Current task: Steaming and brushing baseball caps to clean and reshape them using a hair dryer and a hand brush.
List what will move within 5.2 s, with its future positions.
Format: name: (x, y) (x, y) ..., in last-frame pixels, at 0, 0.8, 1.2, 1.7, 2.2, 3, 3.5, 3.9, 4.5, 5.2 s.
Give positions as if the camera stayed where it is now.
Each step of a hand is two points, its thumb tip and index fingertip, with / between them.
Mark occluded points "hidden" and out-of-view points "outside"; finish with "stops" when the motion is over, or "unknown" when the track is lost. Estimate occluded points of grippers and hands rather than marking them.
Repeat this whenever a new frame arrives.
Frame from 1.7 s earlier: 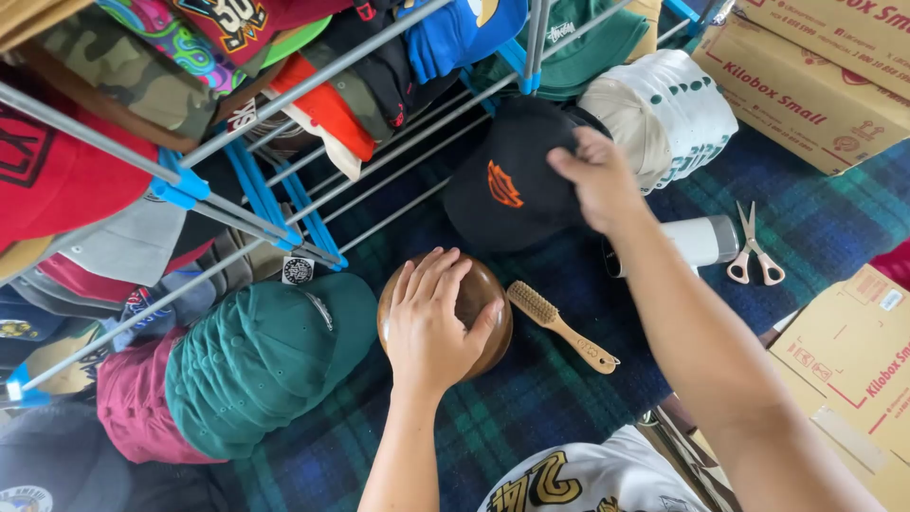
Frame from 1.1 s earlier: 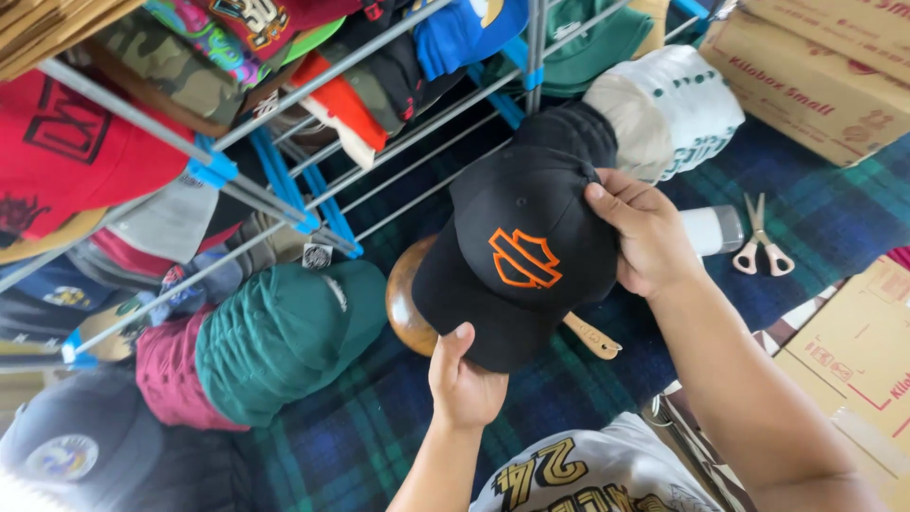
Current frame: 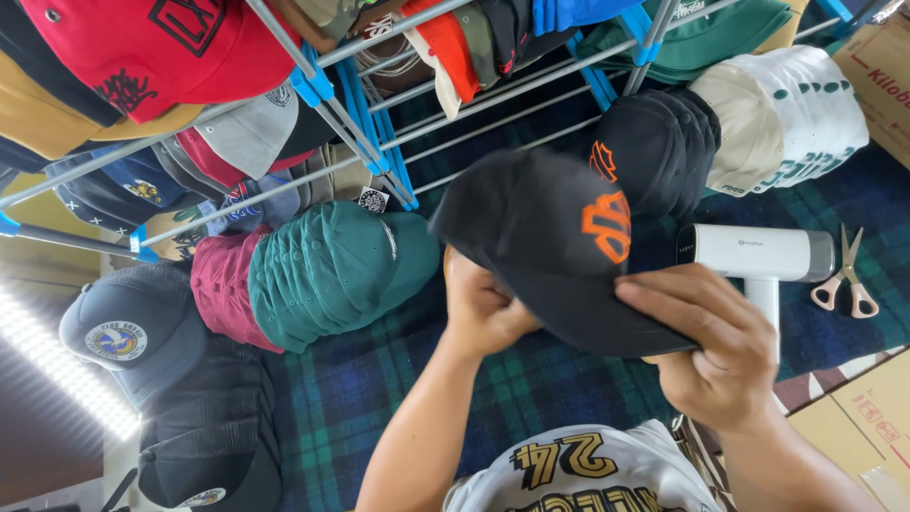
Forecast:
black cap with orange logo: (547, 245) (513, 278) (508, 277) (508, 282) (510, 272) (516, 276) (527, 277) (530, 277) (533, 281) (530, 272)
wooden hand brush: (595, 282) (595, 282) (595, 282) (595, 282) (595, 282) (595, 282) (621, 218) (579, 205) (566, 209) (594, 247)
left hand: (552, 283)/(505, 307) (431, 246)/(453, 217) (416, 250)/(447, 202) (441, 311)/(431, 238) (542, 335)/(425, 274) (471, 230)/(464, 193) (551, 292)/(488, 216) (552, 298)/(482, 215) (552, 300)/(480, 214) (552, 308)/(483, 213)
right hand: (655, 303)/(623, 291) (529, 415)/(524, 353) (575, 266)/(551, 185) (562, 307)/(555, 209) (535, 349)/(572, 219) (598, 238)/(587, 218) (646, 250)/(639, 223) (581, 223)/(570, 202) (565, 231)/(556, 209) (594, 283)/(594, 249)

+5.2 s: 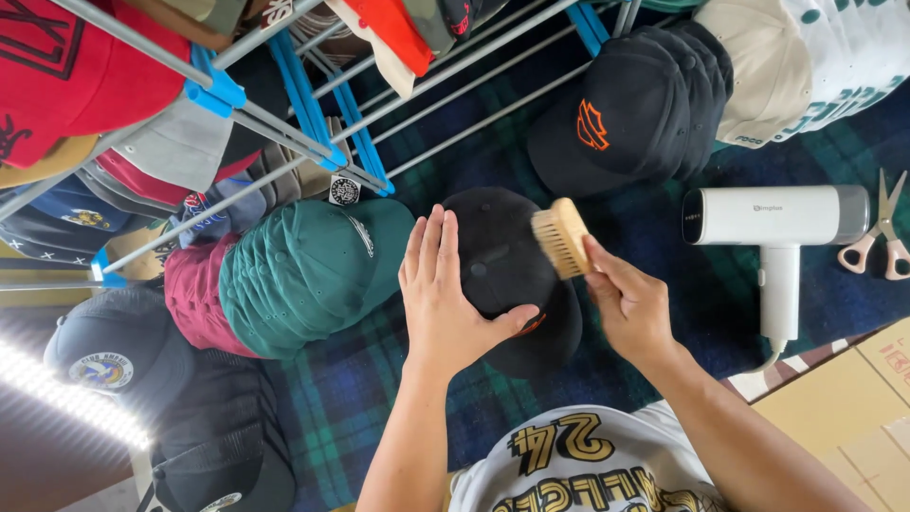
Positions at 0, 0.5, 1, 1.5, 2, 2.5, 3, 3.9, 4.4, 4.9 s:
black cap with orange logo: (509, 276) (497, 275) (492, 281) (482, 283) (478, 282) (481, 293) (479, 282) (479, 283) (489, 273) (497, 274)
wooden hand brush: (576, 250) (583, 274) (527, 220) (491, 199) (402, 221) (378, 270) (550, 197) (536, 369) (522, 356) (560, 357)
left hand: (537, 312)/(449, 213) (496, 343)/(411, 275) (519, 339)/(431, 293) (508, 342)/(422, 293) (502, 350)/(420, 295) (508, 352)/(422, 293) (493, 342)/(423, 290) (428, 342)/(432, 294) (434, 334)/(444, 292) (481, 339)/(466, 326)
right hand: (586, 274)/(585, 236) (598, 289)/(593, 259) (568, 233)/(533, 208) (528, 187)/(506, 178) (412, 206)/(425, 208) (379, 260)/(405, 252) (572, 203)/(561, 194) (568, 377)/(540, 370) (543, 357)/(541, 351) (584, 363)/(568, 362)

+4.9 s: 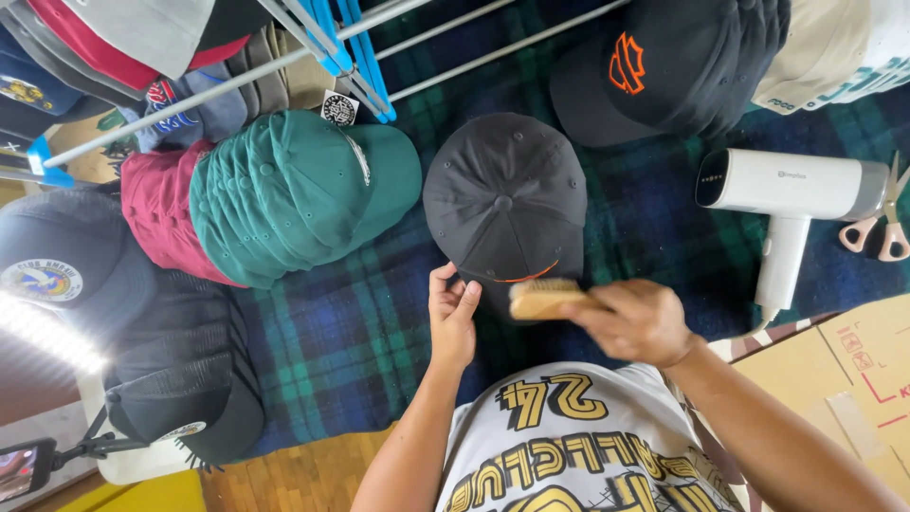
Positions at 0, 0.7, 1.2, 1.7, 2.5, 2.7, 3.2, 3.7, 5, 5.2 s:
wooden hand brush: (563, 303) (617, 236) (441, 284) (599, 265) (639, 206) (651, 161) (630, 118) (675, 199) (700, 234) (700, 234)
white hair-dryer-style steamer: (792, 195) (792, 195) (792, 195) (792, 195) (792, 195) (792, 195) (792, 195) (792, 195) (773, 240) (686, 267)
left hand: (474, 283)/(460, 268) (462, 282)/(465, 282) (398, 296)/(453, 272) (437, 292)/(455, 264) (492, 292)/(472, 274) (490, 292)/(470, 273) (491, 293)/(472, 263) (421, 208)/(418, 158) (486, 64)/(477, 99) (523, 140)/(515, 115)
right hand: (585, 312)/(568, 310) (642, 258)/(637, 240) (481, 304)/(451, 282) (639, 274)/(622, 273) (624, 228)/(623, 205) (619, 199)/(622, 162) (612, 144)/(594, 124) (626, 245)/(641, 230) (725, 281)/(727, 283) (652, 297)/(662, 285)

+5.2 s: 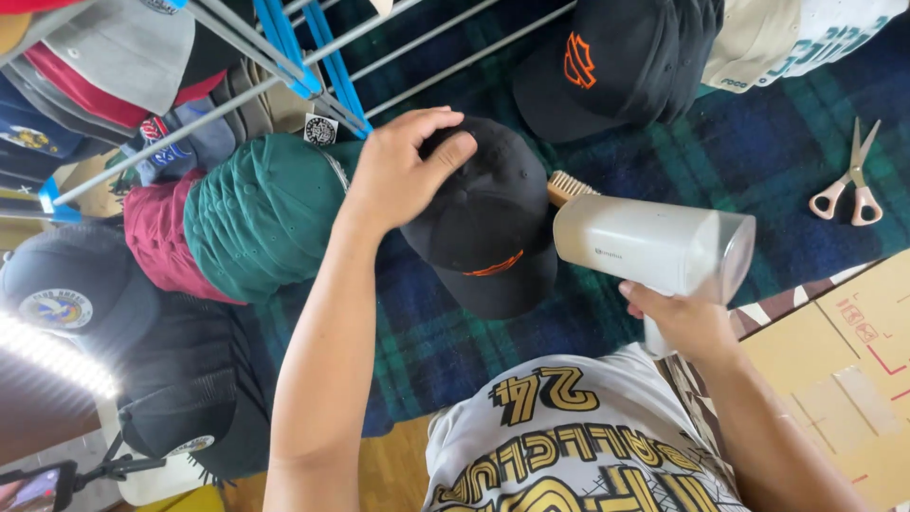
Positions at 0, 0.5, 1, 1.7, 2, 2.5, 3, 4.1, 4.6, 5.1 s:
white hair-dryer-style steamer: (654, 250) (641, 256) (626, 260) (639, 168) (619, 103) (526, 82) (564, 38) (645, 212) (644, 229) (589, 250)
left hand: (469, 141)/(463, 120) (484, 186)/(461, 119) (463, 165)/(450, 171) (468, 188)/(448, 194) (464, 199)/(447, 194) (439, 208)/(444, 188) (464, 244)/(378, 175) (472, 280)/(391, 224) (475, 300)/(432, 257) (458, 296)/(450, 269)
right hand: (621, 281)/(633, 269) (601, 288)/(607, 307) (589, 277)/(596, 284) (629, 221)/(613, 205) (624, 153)/(616, 159) (546, 143)/(548, 137) (590, 50)/(585, 103) (664, 238)/(622, 247) (641, 284)/(627, 240) (600, 329)/(637, 330)

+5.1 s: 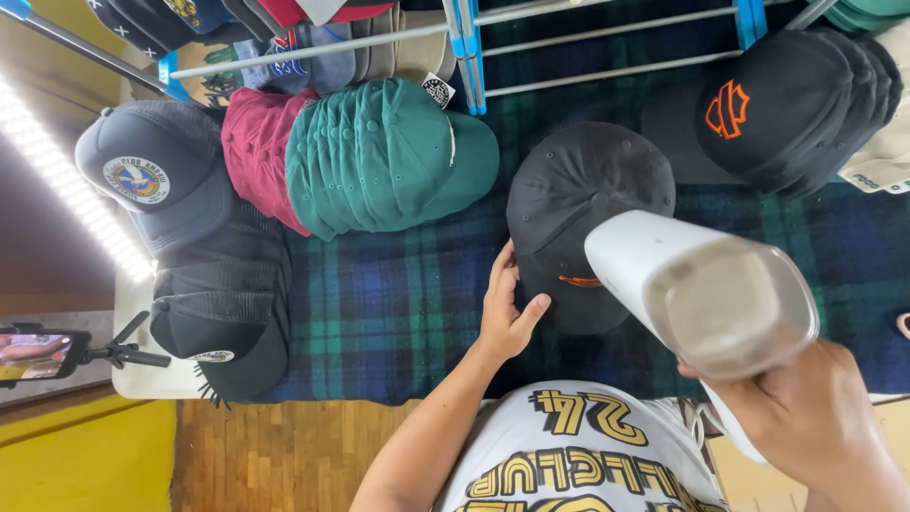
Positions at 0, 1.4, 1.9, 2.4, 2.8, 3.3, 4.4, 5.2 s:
white hair-dryer-style steamer: (697, 292) (526, 345) (549, 358) (624, 368) (707, 333) (760, 311) (702, 44) (751, 168)
left hand: (544, 295)/(538, 266) (421, 265)/(458, 241) (451, 253)/(475, 293) (510, 271)/(519, 253) (545, 292)/(529, 260) (542, 290)/(535, 277) (556, 297)/(553, 286) (559, 297)/(557, 291)
right hand: (694, 371)/(729, 384) (545, 394)/(580, 371) (580, 408)/(605, 377) (652, 409)/(674, 374) (686, 388)/(684, 365) (738, 345)/(725, 325) (733, 58)/(725, 74) (774, 196)/(740, 210)

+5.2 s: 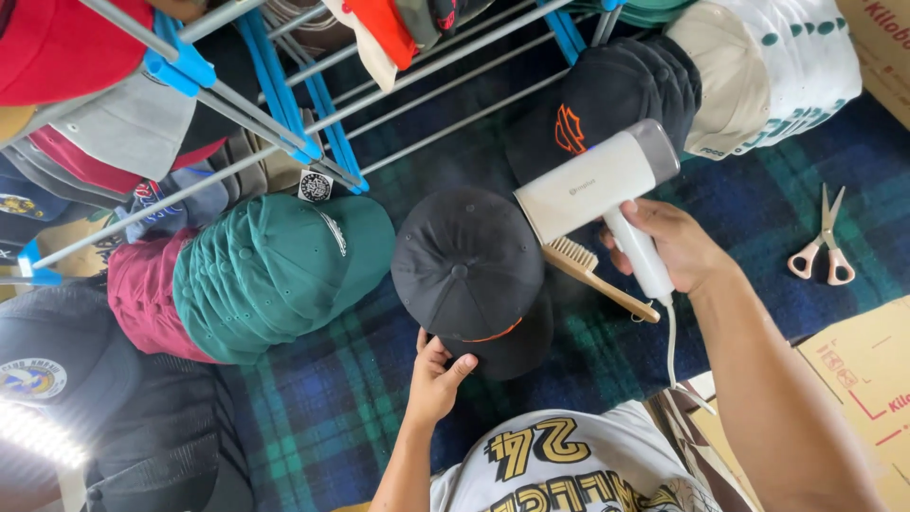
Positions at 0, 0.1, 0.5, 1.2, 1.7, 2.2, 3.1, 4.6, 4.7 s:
black cap with orange logo: (472, 279) (473, 280) (472, 282) (473, 297) (482, 303) (475, 283) (483, 276) (475, 274) (474, 275)
white hair-dryer-style steamer: (599, 185) (608, 202) (625, 293) (502, 186) (329, 243) (352, 155) (605, 183) (582, 385) (592, 366)
left hand: (475, 354)/(476, 345) (475, 354)/(477, 345) (469, 351)/(474, 340) (463, 356)/(470, 339) (461, 355)/(464, 352) (463, 355)/(468, 340) (379, 306)/(384, 253) (373, 284)/(409, 256) (374, 284)/(410, 255)
right hand: (624, 206)/(607, 222) (636, 224)/(619, 245) (636, 312)/(609, 333) (528, 246)/(539, 205) (375, 270)/(420, 226) (372, 157)/(424, 147) (628, 203)/(615, 217) (593, 444)/(613, 374) (621, 401)/(620, 356)

